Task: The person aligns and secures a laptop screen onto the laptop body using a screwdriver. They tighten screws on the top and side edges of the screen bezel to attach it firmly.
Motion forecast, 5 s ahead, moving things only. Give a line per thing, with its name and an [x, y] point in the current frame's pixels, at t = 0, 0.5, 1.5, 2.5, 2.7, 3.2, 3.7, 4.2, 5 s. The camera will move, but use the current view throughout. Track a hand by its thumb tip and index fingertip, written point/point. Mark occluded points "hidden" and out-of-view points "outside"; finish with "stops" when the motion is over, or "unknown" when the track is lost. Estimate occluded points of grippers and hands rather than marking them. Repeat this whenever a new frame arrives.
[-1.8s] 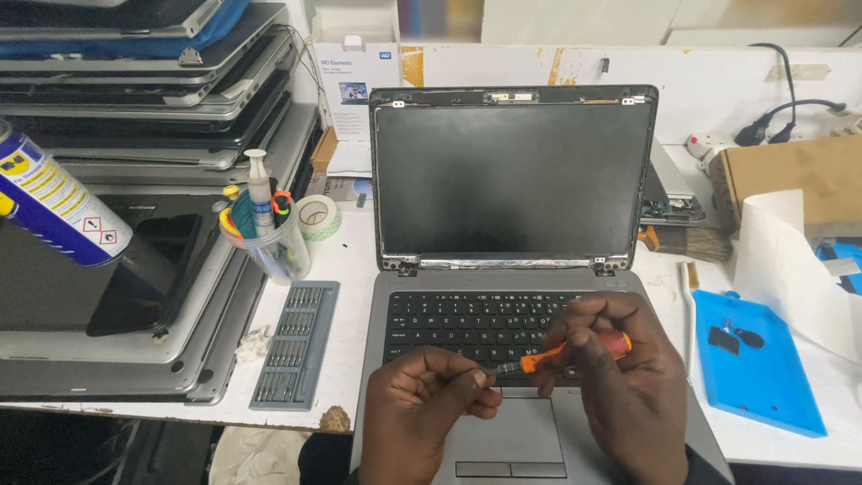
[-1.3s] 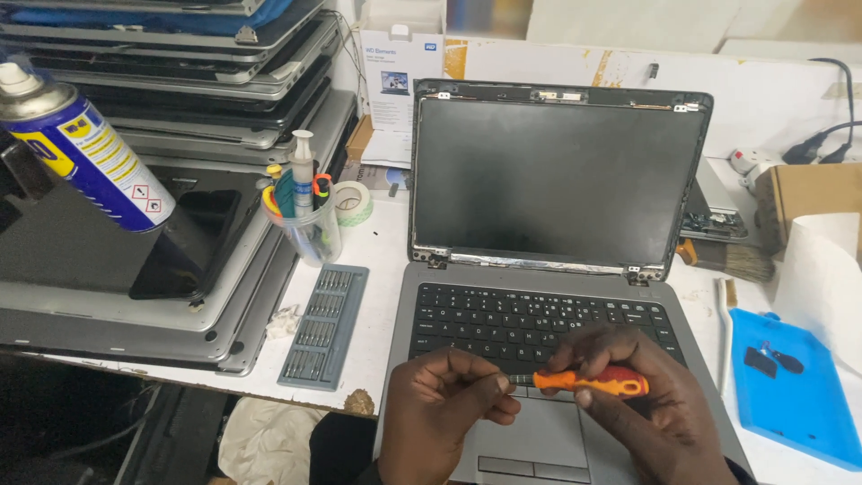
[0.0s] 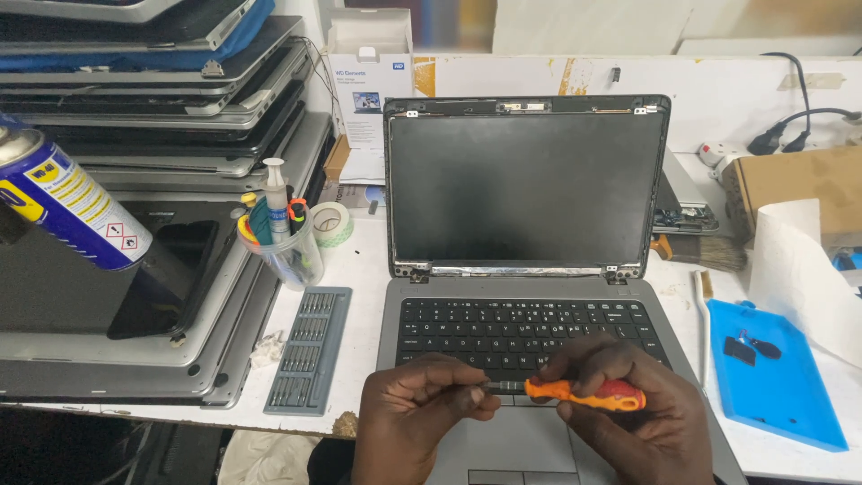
orange and red screwdriver: [568, 392] [566, 388] [707, 287] [678, 273] [671, 272] [668, 269] [665, 271] [638, 267] [644, 275]
left hand: [482, 391]/[479, 379] [494, 397]/[478, 357] [644, 250]/[683, 235] [632, 243]/[648, 228] [634, 242]/[649, 229] [635, 240]/[649, 229] [645, 237]/[653, 227] [651, 234]/[655, 227] [656, 232]/[657, 227]
right hand: [560, 405]/[581, 400] [555, 401]/[575, 398] [688, 293]/[702, 284] [664, 280]/[675, 270] [658, 279]/[667, 268] [657, 274]/[664, 263] [654, 276]/[657, 265] [635, 280]/[633, 273] [634, 283]/[639, 265]

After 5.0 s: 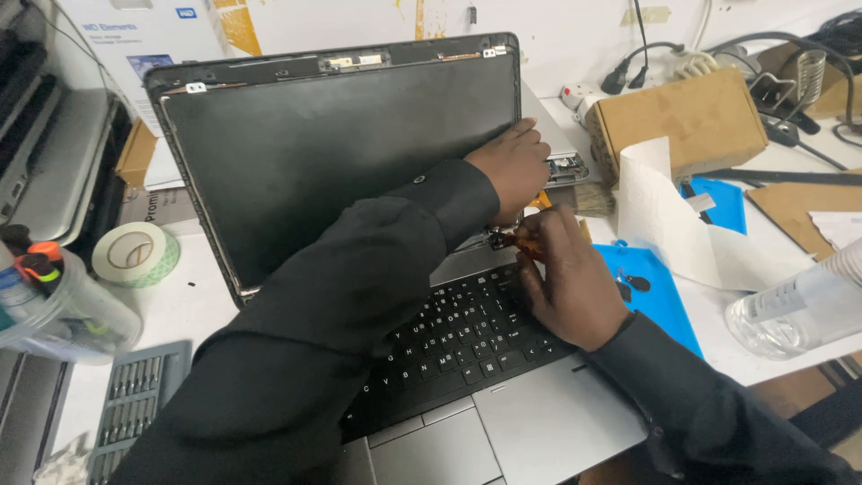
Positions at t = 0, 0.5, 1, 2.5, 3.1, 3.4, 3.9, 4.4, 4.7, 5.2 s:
orange and red screwdriver: [527, 244] [513, 243] [512, 241] [523, 243] [513, 241] [518, 238] [497, 243] [497, 239] [511, 239] [504, 240]
left hand: [532, 189]/[532, 183] [530, 195]/[530, 185] [533, 190]/[533, 182] [531, 193]/[534, 184] [442, 81]/[394, 54] [443, 84]/[396, 56] [442, 82]/[399, 46] [443, 80]/[398, 26] [436, 83]/[399, 44] [434, 83]/[384, 77]
right hand: [518, 254]/[521, 235] [513, 264]/[512, 265] [520, 255]/[513, 242] [523, 256]/[516, 226] [543, 262]/[516, 255] [514, 242]/[520, 238] [531, 259]/[494, 248] [525, 263]/[505, 266] [521, 238]/[507, 222] [510, 236]/[502, 232]

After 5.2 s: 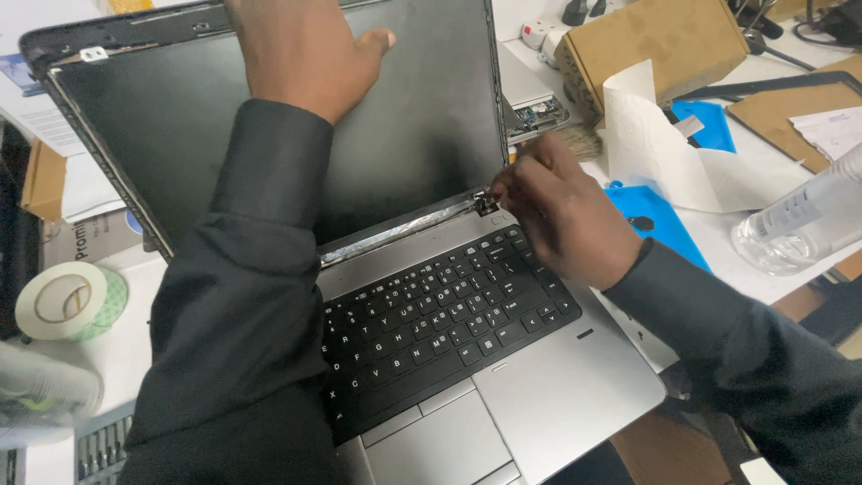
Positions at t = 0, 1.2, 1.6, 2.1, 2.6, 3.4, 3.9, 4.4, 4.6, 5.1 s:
orange and red screwdriver: [504, 199] [508, 208] [494, 192] [508, 198] [513, 184] [553, 174] [731, 238] [706, 235] [615, 204] [570, 183]
left hand: [387, 32]/[326, 32] [386, 31]/outside [385, 33]/outside [387, 28]/outside [385, 33]/outside [380, 33]/outside [487, 170]/[528, 36] [477, 180]/[511, 57] [412, 81]/outside [363, 66]/outside
right hand: [510, 194]/[500, 191] [494, 205]/[497, 184] [492, 190]/[500, 168] [495, 202]/[500, 186] [494, 181]/[502, 161] [516, 178]/[527, 163] [712, 237]/[716, 223] [696, 242]/[697, 221] [605, 215]/[607, 192] [561, 195]/[558, 174]

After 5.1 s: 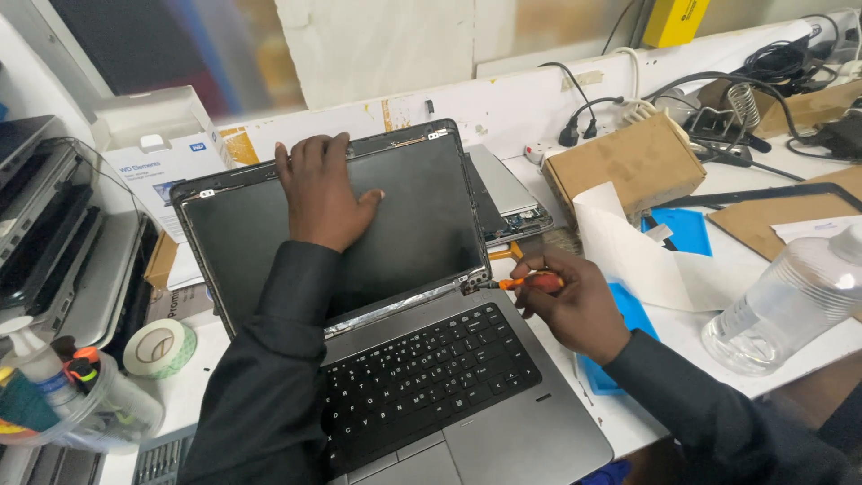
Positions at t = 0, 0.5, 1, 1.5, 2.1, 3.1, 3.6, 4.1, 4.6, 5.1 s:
orange and red screwdriver: [525, 283] [679, 311] [719, 358] [710, 362] [702, 357] [694, 345] [695, 356] [689, 359] [648, 313] [393, 206]
left hand: [376, 193]/[346, 136] [391, 198]/[361, 139] [576, 342]/[580, 338] [575, 357]/[567, 356] [589, 356]/[586, 358] [590, 336]/[592, 348] [589, 344]/[591, 354] [580, 345]/[582, 354] [481, 283]/[486, 281] [179, 224]/[137, 210]
right hand: [519, 292]/[516, 275] [670, 319]/[675, 300] [717, 366]/[716, 343] [709, 370]/[709, 354] [698, 368]/[706, 349] [693, 366]/[709, 339] [690, 370]/[706, 353] [693, 372]/[688, 366] [647, 318]/[652, 318] [391, 214]/[394, 201]

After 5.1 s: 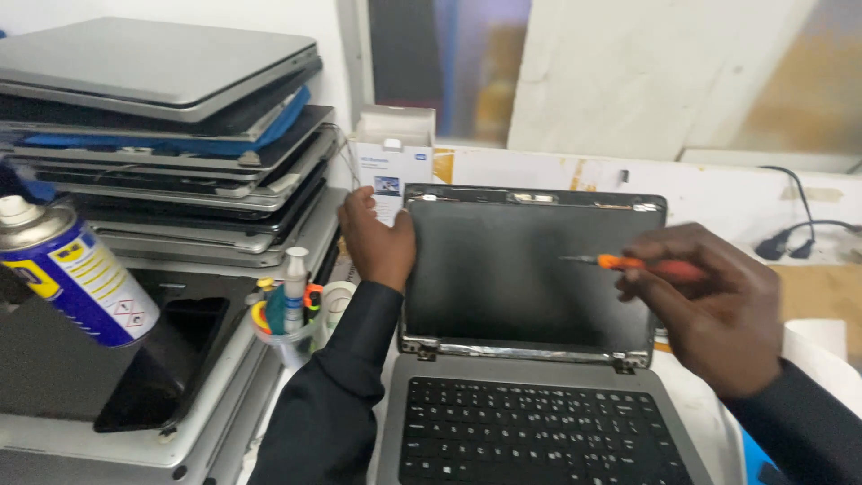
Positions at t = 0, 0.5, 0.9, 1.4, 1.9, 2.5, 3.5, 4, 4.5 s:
orange and red screwdriver: [633, 264] [475, 200] [455, 186] [438, 187] [413, 193] [408, 199] [414, 193] [414, 193] hidden
left hand: [405, 214]/[381, 193] [420, 207]/[417, 204] [422, 205]/[419, 202] [423, 204]/[421, 200] [422, 204]/[420, 199] [420, 206]/[420, 203] [418, 203]/[416, 192] stops
right hand: [628, 271]/[636, 260] [476, 204]/[474, 191] [456, 190]/[449, 176] [443, 194]/[433, 182] [419, 190]/[419, 175] [409, 188]/[412, 179] [410, 191]/[416, 174] [413, 191]/[420, 177] [424, 192]/[428, 182]

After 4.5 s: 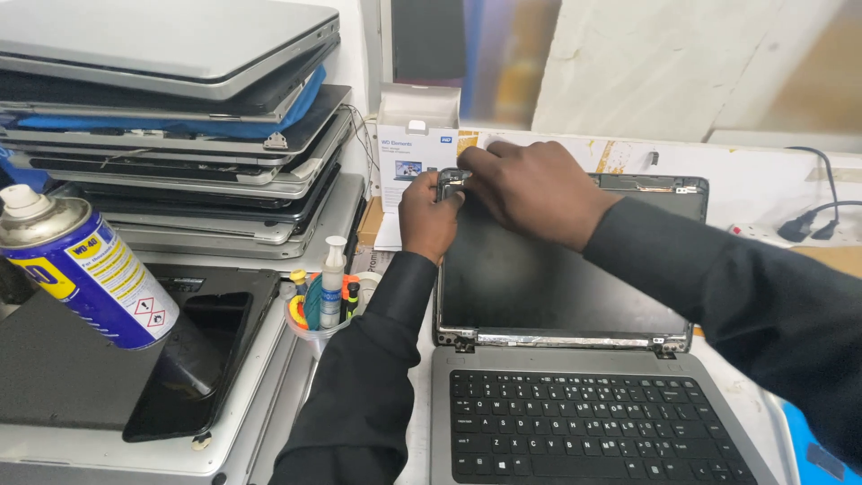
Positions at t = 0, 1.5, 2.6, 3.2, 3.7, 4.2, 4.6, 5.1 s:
left hand: [457, 196]/[453, 183] [705, 403]/[714, 376] outside outside outside outside outside outside
right hand: [476, 180]/[478, 169] outside outside outside outside unknown

